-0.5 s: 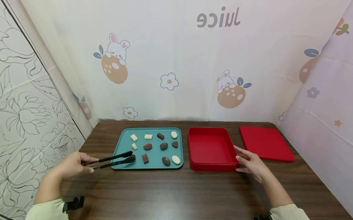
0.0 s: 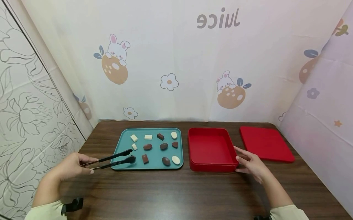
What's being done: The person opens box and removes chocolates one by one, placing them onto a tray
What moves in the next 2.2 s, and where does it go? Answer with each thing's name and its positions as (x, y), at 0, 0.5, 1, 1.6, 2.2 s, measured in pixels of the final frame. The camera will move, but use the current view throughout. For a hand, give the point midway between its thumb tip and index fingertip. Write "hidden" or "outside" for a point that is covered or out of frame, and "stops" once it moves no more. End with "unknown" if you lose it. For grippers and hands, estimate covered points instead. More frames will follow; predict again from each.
black tongs: (110, 161) (115, 158) (113, 149) (104, 141) (105, 140)
left hand: (100, 168) (105, 166) (106, 160) (99, 153) (101, 150)

